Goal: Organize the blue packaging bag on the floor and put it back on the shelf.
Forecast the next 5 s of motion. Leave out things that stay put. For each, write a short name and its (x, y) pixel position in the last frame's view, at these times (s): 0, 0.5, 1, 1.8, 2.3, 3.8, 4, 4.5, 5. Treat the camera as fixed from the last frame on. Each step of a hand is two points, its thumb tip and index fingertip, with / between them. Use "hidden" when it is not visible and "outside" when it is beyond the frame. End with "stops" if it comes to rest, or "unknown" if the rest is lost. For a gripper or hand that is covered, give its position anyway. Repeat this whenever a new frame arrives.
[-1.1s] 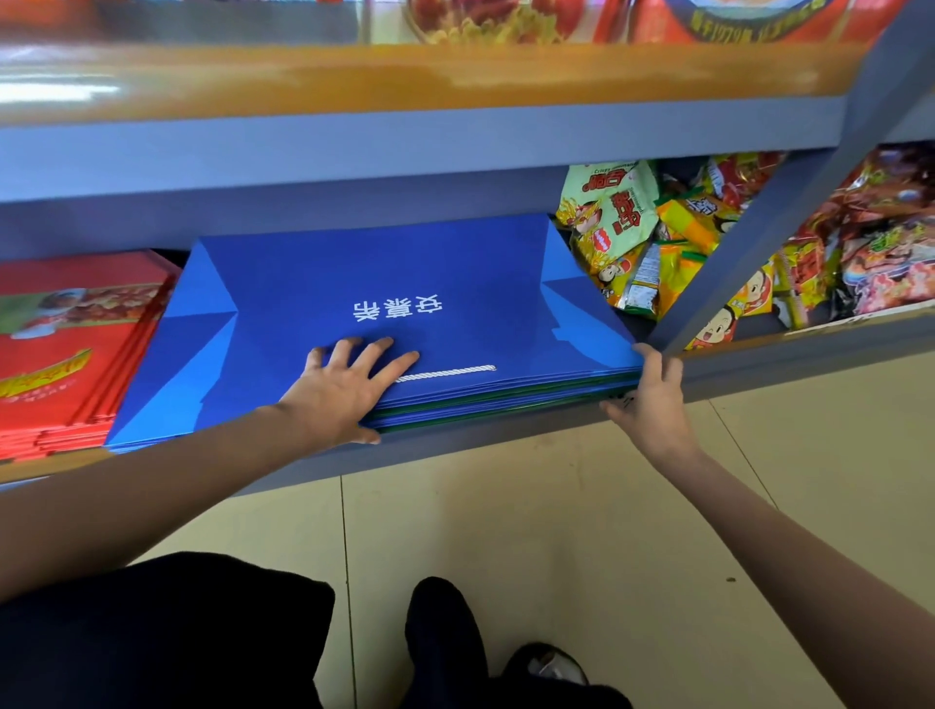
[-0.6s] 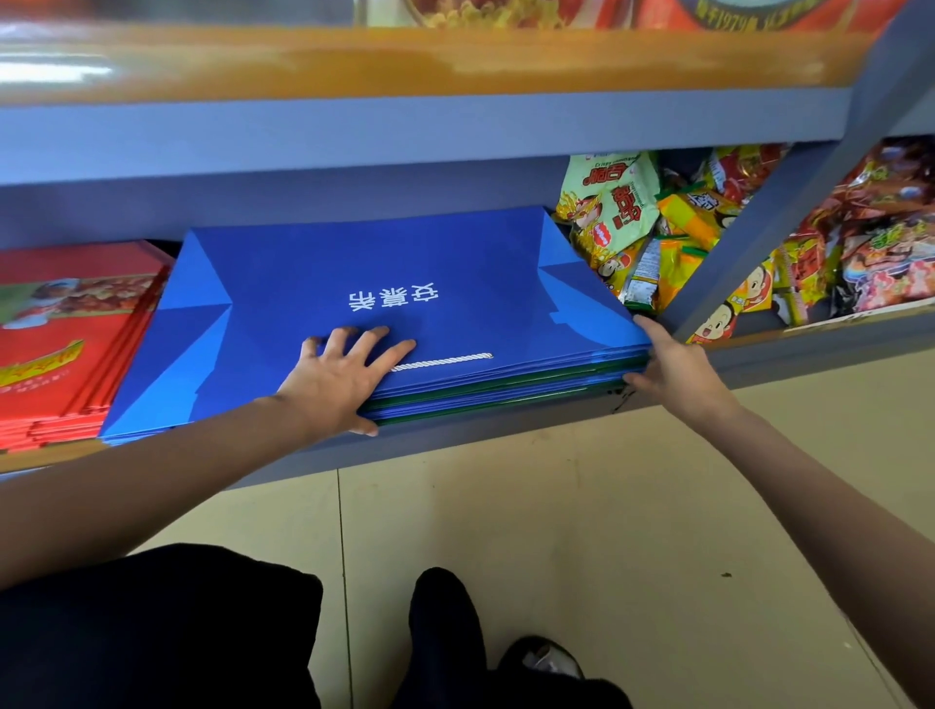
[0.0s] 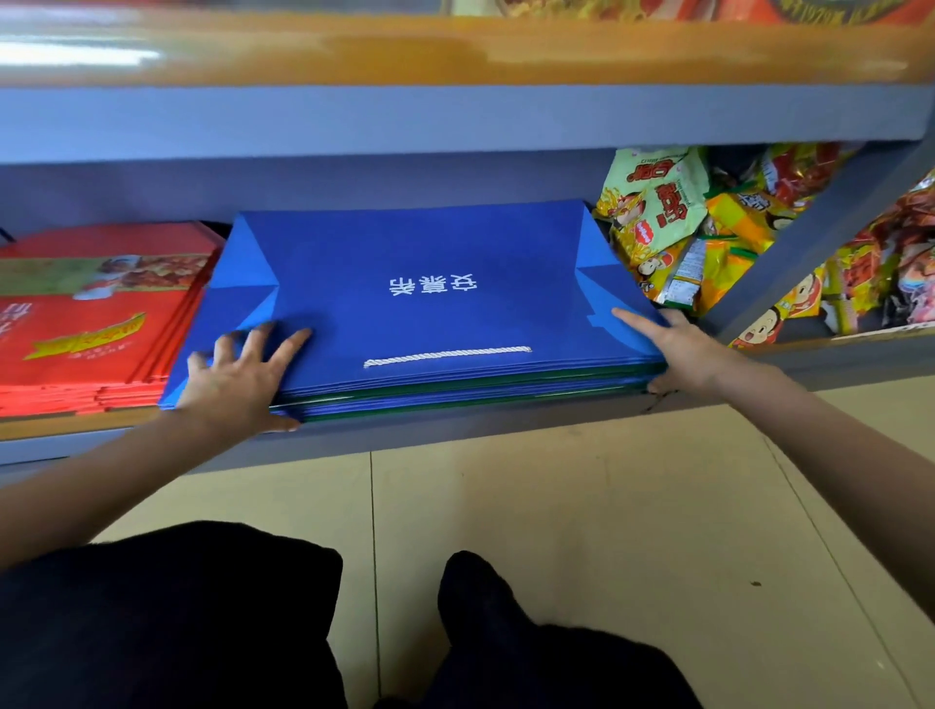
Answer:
left hand: (304, 424)/(302, 321) (248, 430)/(214, 319) (241, 436)/(219, 329) (244, 440)/(220, 329) (387, 394)/(394, 326) (374, 396)/(383, 330) (328, 428)/(344, 323) (319, 424)/(338, 326) (321, 425)/(338, 322)
right hand: (654, 388)/(615, 309) (636, 398)/(611, 298) (632, 397)/(599, 297) (611, 395)/(587, 287) (429, 387)/(399, 326) (440, 395)/(413, 328) (501, 412)/(472, 303) (562, 390)/(544, 315) (576, 397)/(545, 307)

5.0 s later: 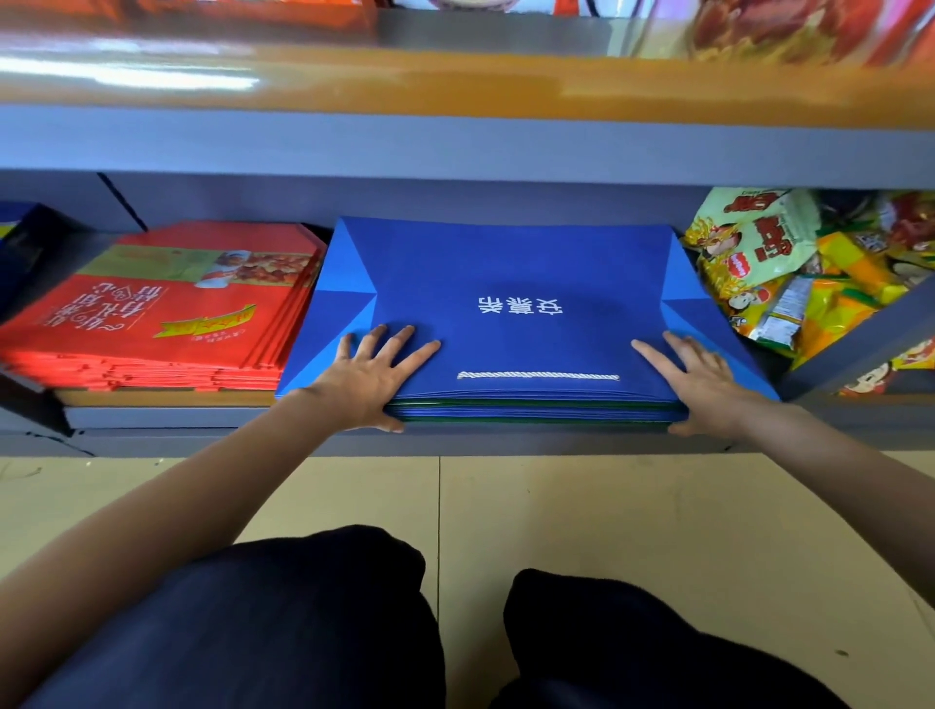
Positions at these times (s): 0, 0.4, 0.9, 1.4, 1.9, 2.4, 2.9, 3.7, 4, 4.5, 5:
left hand: (409, 426)/(436, 330) (287, 380)/(268, 303) (142, 388)/(127, 336) (106, 393)/(84, 287) (71, 404)/(84, 294) (54, 402)/(90, 296) (82, 400)/(90, 296) (99, 376)/(113, 304) (94, 394)/(113, 302) (91, 380)/(111, 296) (110, 389)/(105, 307)
right hand: (662, 428)/(637, 333) (415, 393)/(392, 302) (207, 369)/(213, 340) (229, 383)/(221, 337) (284, 372)/(225, 322) (284, 374)/(240, 319) (258, 382)/(252, 347) (243, 363)/(261, 348) (237, 368)/(247, 347) (247, 375)/(254, 339) (249, 369)/(261, 352)

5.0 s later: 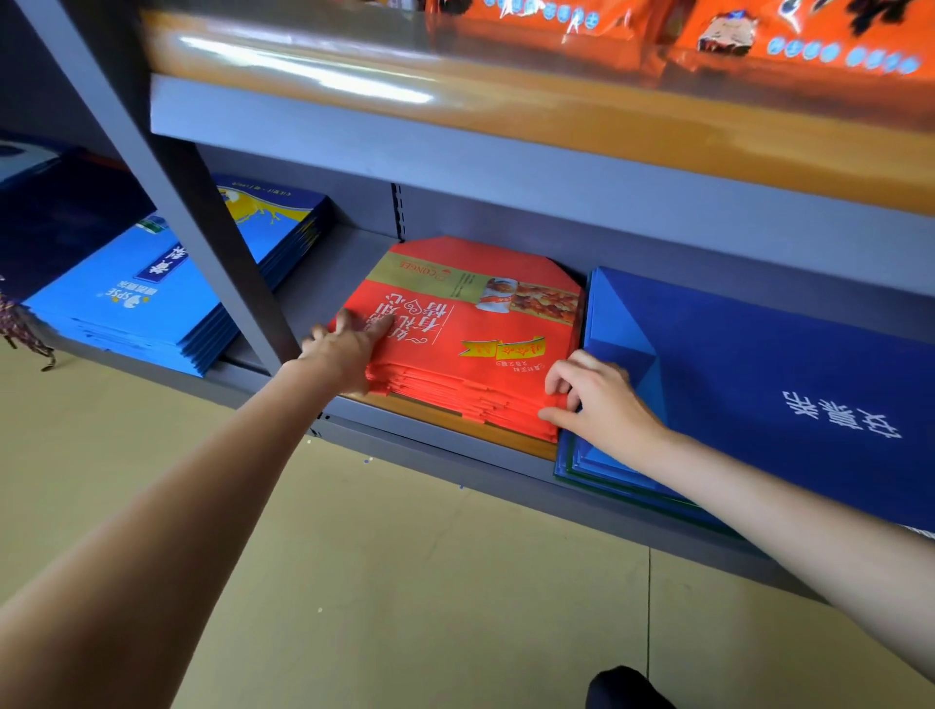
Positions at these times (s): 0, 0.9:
left hand: (379, 390)/(390, 310) (433, 420)/(463, 343)
right hand: (534, 415)/(550, 400) (534, 406)/(512, 368)

